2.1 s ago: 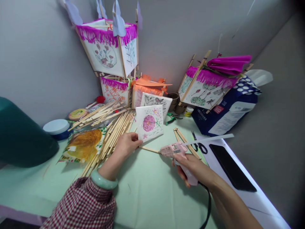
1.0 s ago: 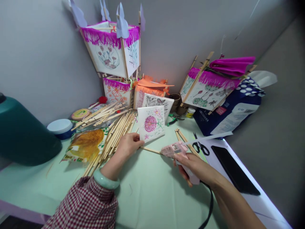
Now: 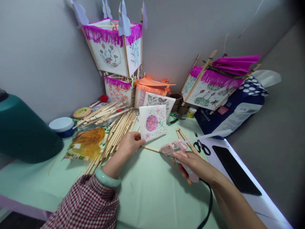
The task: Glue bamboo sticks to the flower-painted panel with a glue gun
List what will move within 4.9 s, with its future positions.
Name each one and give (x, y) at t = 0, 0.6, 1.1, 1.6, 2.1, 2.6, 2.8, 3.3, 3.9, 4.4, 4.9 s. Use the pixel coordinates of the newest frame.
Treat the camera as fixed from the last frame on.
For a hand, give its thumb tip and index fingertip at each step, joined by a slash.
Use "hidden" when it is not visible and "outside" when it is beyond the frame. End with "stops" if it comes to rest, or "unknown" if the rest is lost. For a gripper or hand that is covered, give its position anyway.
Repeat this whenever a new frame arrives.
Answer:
pink hot glue gun: (178, 149) (182, 150) (180, 149) (176, 148) (170, 146) (187, 153) (191, 154) (204, 159) (202, 160) stops
bamboo stick: (153, 149) (154, 149) (154, 149) (153, 149) (150, 149) (156, 150) (157, 151) (161, 151) stops
right hand: (172, 152)/(175, 165) (176, 152)/(179, 166) (174, 151)/(177, 165) (169, 150)/(173, 164) (163, 149)/(168, 162) (180, 155)/(184, 169) (185, 156)/(188, 171) (195, 163)/(197, 173) (193, 162)/(196, 175) stops

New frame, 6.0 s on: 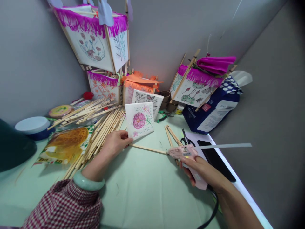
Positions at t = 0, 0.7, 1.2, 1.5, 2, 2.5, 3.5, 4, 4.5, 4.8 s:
pink hot glue gun: (187, 153) (185, 153) (185, 153) (185, 153) (185, 153) (184, 152) (177, 152) (190, 159) (185, 159) (185, 159)
bamboo stick: (149, 149) (149, 149) (147, 151) (148, 151) (148, 151) (148, 151) (148, 152) (149, 155) stops
left hand: (134, 140)/(131, 142) (133, 139)/(132, 139) (131, 139)/(129, 142) (135, 142)/(131, 145) (134, 142)/(130, 146) (134, 142)/(129, 146) (134, 143)/(130, 147) (134, 143)/(131, 146) (133, 147)/(132, 145) (133, 148)/(132, 146)
right hand: (179, 157)/(181, 167) (177, 157)/(181, 168) (177, 157)/(182, 168) (177, 158)/(183, 169) (177, 157)/(183, 169) (176, 158)/(185, 171) (170, 158)/(177, 168) (182, 163)/(186, 175) (177, 163)/(185, 176) (177, 165)/(184, 176)

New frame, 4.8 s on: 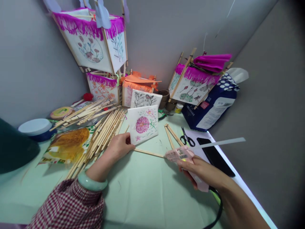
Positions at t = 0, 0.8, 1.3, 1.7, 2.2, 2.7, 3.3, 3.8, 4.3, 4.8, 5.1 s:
pink hot glue gun: (184, 155) (190, 153) (185, 154) (181, 154) (185, 153) (183, 152) (184, 152) (188, 153) (183, 152) stops
right hand: (177, 161)/(184, 172) (181, 157)/(186, 169) (177, 157)/(182, 169) (175, 159)/(182, 172) (176, 156)/(181, 168) (175, 156)/(182, 169) (173, 155)/(181, 167) (180, 156)/(186, 170) (173, 155)/(181, 167) stops

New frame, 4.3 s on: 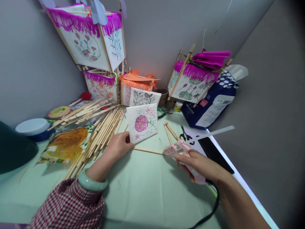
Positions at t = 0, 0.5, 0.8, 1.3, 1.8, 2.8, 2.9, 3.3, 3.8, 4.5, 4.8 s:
pink hot glue gun: (182, 150) (181, 150) (181, 150) (179, 150) (182, 150) (176, 148) (175, 148) (173, 147) (182, 148) (186, 149) (186, 149)
bamboo stick: (150, 151) (150, 151) (150, 151) (149, 151) (150, 151) (149, 151) (149, 151) (147, 150) (150, 150) (138, 149) (139, 149)
left hand: (132, 145)/(132, 143) (132, 145)/(132, 143) (131, 145)/(132, 143) (131, 144)/(131, 143) (132, 145)/(132, 143) (132, 145)/(131, 136) (132, 145)/(131, 132) (131, 143)/(129, 129) (139, 145)/(142, 145) (161, 152)/(161, 155) (160, 150)/(160, 155)
right hand: (172, 154)/(180, 165) (170, 153)/(179, 163) (171, 153)/(179, 164) (172, 155)/(180, 165) (171, 153)/(180, 164) (166, 151)/(175, 162) (165, 151)/(174, 162) (165, 151)/(173, 163) (175, 152)/(182, 162) (179, 154)/(184, 164) (179, 155)/(184, 164)

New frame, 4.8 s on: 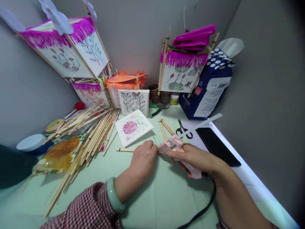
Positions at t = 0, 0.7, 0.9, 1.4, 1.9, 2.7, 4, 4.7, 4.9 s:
pink hot glue gun: (175, 146) (174, 146) (174, 146) (174, 146) (174, 146) (174, 138) (172, 139) (174, 138) (176, 140)
bamboo stick: (131, 151) (128, 150) (129, 150) (151, 152) (152, 152) (158, 153) (146, 153) (148, 152) (142, 151)
left hand: (152, 150)/(154, 154) (150, 151)/(153, 149) (152, 150)/(155, 152) (149, 148)/(150, 151) (146, 151)/(148, 153) (152, 151)/(153, 156) (140, 150)/(142, 149) (142, 156)/(144, 157) (121, 157)/(123, 157)
right hand: (167, 153)/(174, 162) (167, 153)/(174, 162) (168, 153)/(175, 163) (167, 153)/(174, 162) (166, 153)/(176, 163) (165, 142)/(167, 152) (164, 144)/(167, 152) (164, 142)/(166, 150) (165, 145)/(169, 155)

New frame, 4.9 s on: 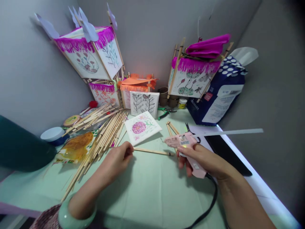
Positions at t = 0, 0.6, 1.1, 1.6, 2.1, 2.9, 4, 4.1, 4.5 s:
pink hot glue gun: (185, 142) (177, 148) (173, 148) (173, 148) (170, 147) (177, 147) (171, 147) (172, 147) (186, 147)
bamboo stick: (150, 151) (145, 150) (144, 150) (144, 150) (143, 149) (145, 150) (144, 150) (144, 150) (148, 150)
left hand: (130, 155)/(132, 154) (128, 147)/(131, 148) (128, 146)/(131, 151) (128, 146)/(131, 151) (127, 147)/(132, 151) (128, 146)/(131, 151) (128, 147)/(132, 149) stops
right hand: (175, 146)/(177, 156) (167, 154)/(177, 165) (163, 154)/(172, 166) (163, 153)/(172, 164) (162, 151)/(169, 163) (168, 152)/(175, 163) (163, 152)/(171, 163) (164, 152)/(172, 163) (178, 146)/(181, 165)

